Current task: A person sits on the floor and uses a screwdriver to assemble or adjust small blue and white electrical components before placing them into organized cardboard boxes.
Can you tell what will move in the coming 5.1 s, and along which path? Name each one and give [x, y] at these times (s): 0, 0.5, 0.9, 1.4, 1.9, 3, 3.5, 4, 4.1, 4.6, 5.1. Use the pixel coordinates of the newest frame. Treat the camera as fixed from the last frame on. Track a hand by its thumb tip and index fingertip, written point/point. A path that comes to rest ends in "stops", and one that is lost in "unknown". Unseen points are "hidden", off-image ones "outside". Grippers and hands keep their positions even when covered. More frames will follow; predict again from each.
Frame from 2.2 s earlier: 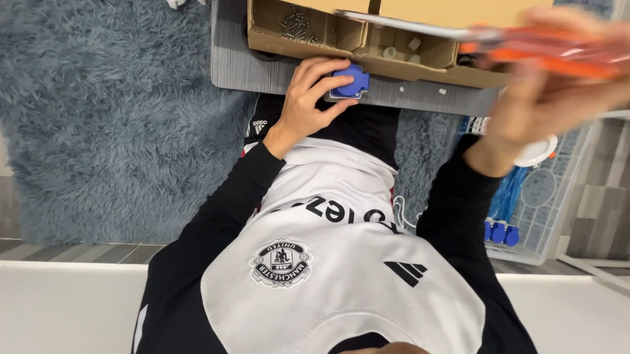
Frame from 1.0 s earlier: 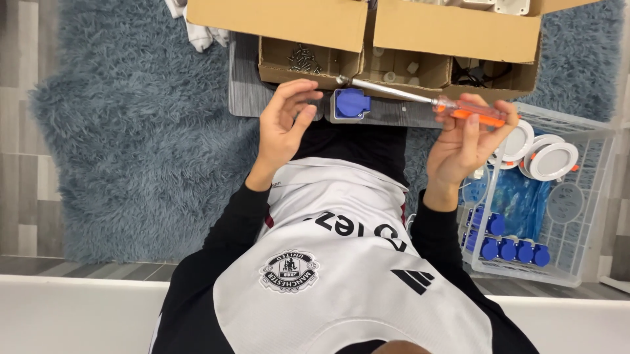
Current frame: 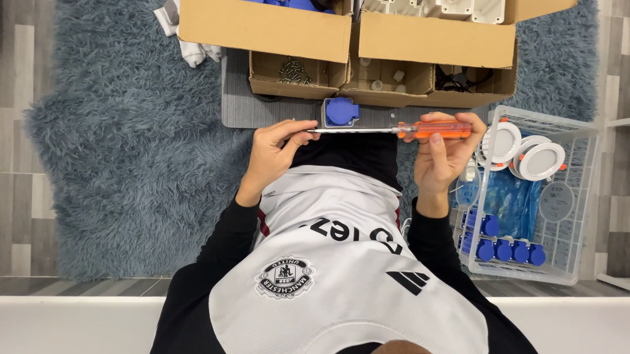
orange-handled screwdriver: [408, 130] [408, 129] [405, 130] [405, 136] [352, 136] [305, 97] [330, 101] [339, 97] [337, 96] [332, 88] [339, 92]
small metal screw: [309, 131] [309, 126] [307, 124] [301, 126] hidden [334, 124] hidden hidden hidden hidden hidden
left hand: [309, 133]/[316, 124] [292, 120]/[298, 119] [295, 121]/[300, 120] [290, 125]/[296, 125] [345, 158]/[333, 129] [312, 110]/[283, 75] [313, 97]/[326, 75] [336, 107]/[349, 71] [346, 107]/[348, 69] [346, 99]/[350, 62] [349, 101]/[355, 64]
right hand: [442, 133]/[466, 117] [440, 133]/[464, 118] [434, 136]/[459, 122] [428, 146]/[461, 134] [355, 144]/[373, 112] [322, 138]/[343, 119] [324, 135]/[345, 115] [327, 131]/[348, 110] stops

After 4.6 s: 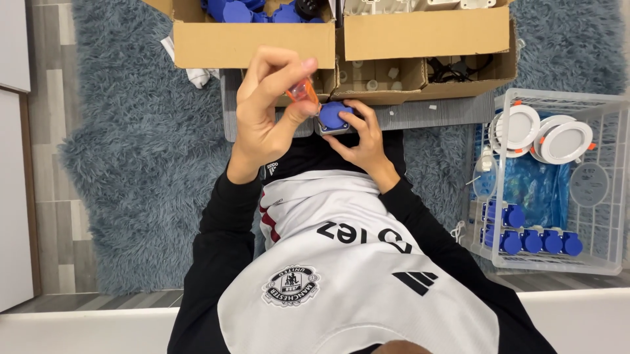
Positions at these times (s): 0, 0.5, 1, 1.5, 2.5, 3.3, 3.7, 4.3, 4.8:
orange-handled screwdriver: [305, 94] [313, 97] [311, 97] [310, 96] [309, 97] [312, 100] [311, 99] [314, 98] [316, 103]
left hand: [321, 103]/[316, 68] [326, 104]/[322, 69] [318, 100]/[319, 67] [312, 96]/[313, 68] [325, 105]/[316, 69] [314, 103]/[318, 71] [328, 112]/[319, 75] [324, 103]/[319, 72] [317, 103]/[325, 79]

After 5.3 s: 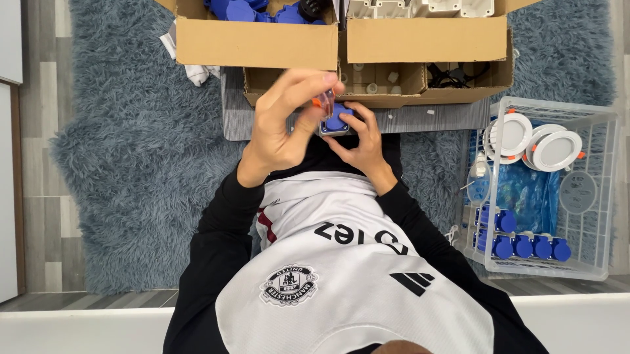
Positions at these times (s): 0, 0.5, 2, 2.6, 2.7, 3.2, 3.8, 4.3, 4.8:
orange-handled screwdriver: [325, 102] [321, 101] [239, 77] [248, 79] [246, 82] [227, 121] [257, 145] [254, 139] [253, 136]
small metal screw: hidden hidden hidden hidden hidden [309, 90] [341, 131] [348, 131] [352, 130]
left hand: [333, 114]/[335, 81] [336, 112]/[330, 76] [248, 79]/[208, 70] [258, 81]/[222, 71] [255, 83]/[216, 79] [229, 127]/[151, 133] [257, 158]/[179, 144] [253, 148]/[173, 132] [251, 139]/[170, 121]
right hand: [326, 136]/[342, 113] [326, 136]/[343, 113] [324, 138]/[338, 116] [323, 138]/[336, 116] [323, 138]/[337, 116] [332, 135]/[346, 110] [340, 132]/[341, 123] [352, 131]/[356, 124] [355, 131]/[362, 134]

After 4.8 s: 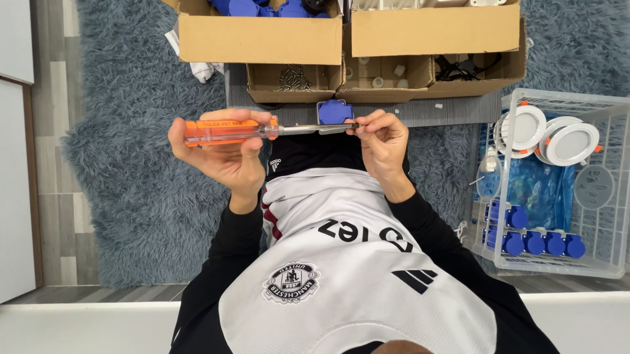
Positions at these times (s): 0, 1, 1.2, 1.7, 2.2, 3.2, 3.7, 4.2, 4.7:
orange-handled screwdriver: [256, 132] [257, 141] [244, 140] [231, 121] [246, 102] [302, 66] [310, 69] [310, 63] [311, 61]
small metal screw: [356, 125] [345, 129] [337, 124] [309, 109] [306, 110] hidden hidden hidden hidden
left hand: [254, 134]/[173, 118] [261, 151]/[179, 133] [243, 154]/[156, 135] [238, 127]/[149, 113] [263, 105]/[194, 83] [297, 53]/[300, 14] [308, 62]/[311, 21] [328, 74]/[318, 27] [327, 71]/[320, 26]
right hand: [360, 125]/[368, 129] [351, 128]/[359, 129] [343, 135]/[351, 117] [316, 131]/[317, 126] [321, 133]/[328, 137] stops

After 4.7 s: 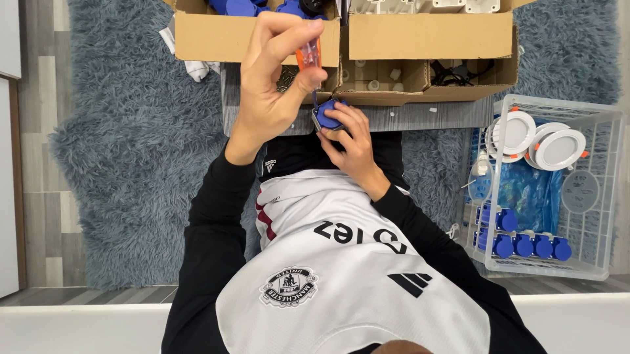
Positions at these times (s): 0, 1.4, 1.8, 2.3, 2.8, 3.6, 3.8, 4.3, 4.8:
orange-handled screwdriver: [311, 61] [316, 74] [320, 71] [314, 63] [315, 73] [315, 70] [315, 68] [313, 72] [311, 58]
left hand: [326, 71]/[321, 27] [313, 62]/[326, 30] [325, 69]/[328, 31] [333, 72]/[326, 31] [317, 65]/[325, 32] [316, 67]/[322, 29] [319, 64]/[319, 25] [315, 63]/[324, 19] [326, 65]/[322, 14]

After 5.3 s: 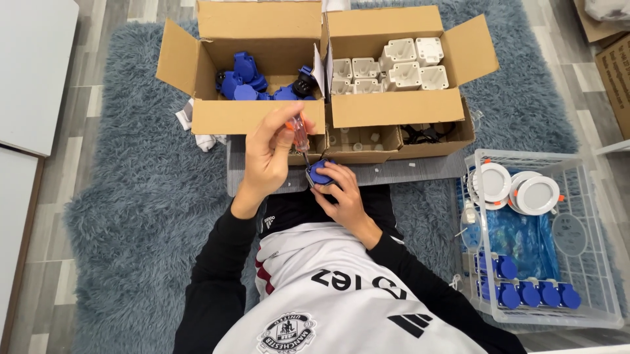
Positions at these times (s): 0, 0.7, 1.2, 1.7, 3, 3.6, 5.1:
orange-handled screwdriver: [300, 138] [303, 140] [305, 139] [306, 143] [305, 140] [301, 144] [328, 230]
blue-capped socket with white box base: [320, 173] [320, 172] [321, 173] [321, 174] [320, 174] [321, 174] [331, 204]
left hand: [295, 130]/[303, 102] [298, 136]/[306, 110] [311, 142]/[312, 114] [302, 139]/[312, 115] [309, 144]/[308, 112] [312, 151]/[302, 115] [304, 208]/[317, 192]
right hand: [311, 187]/[314, 186] [311, 187]/[314, 185] [312, 187]/[315, 186] [312, 187]/[315, 186] [311, 187]/[315, 186] [312, 187]/[315, 186] [331, 223]/[342, 180]

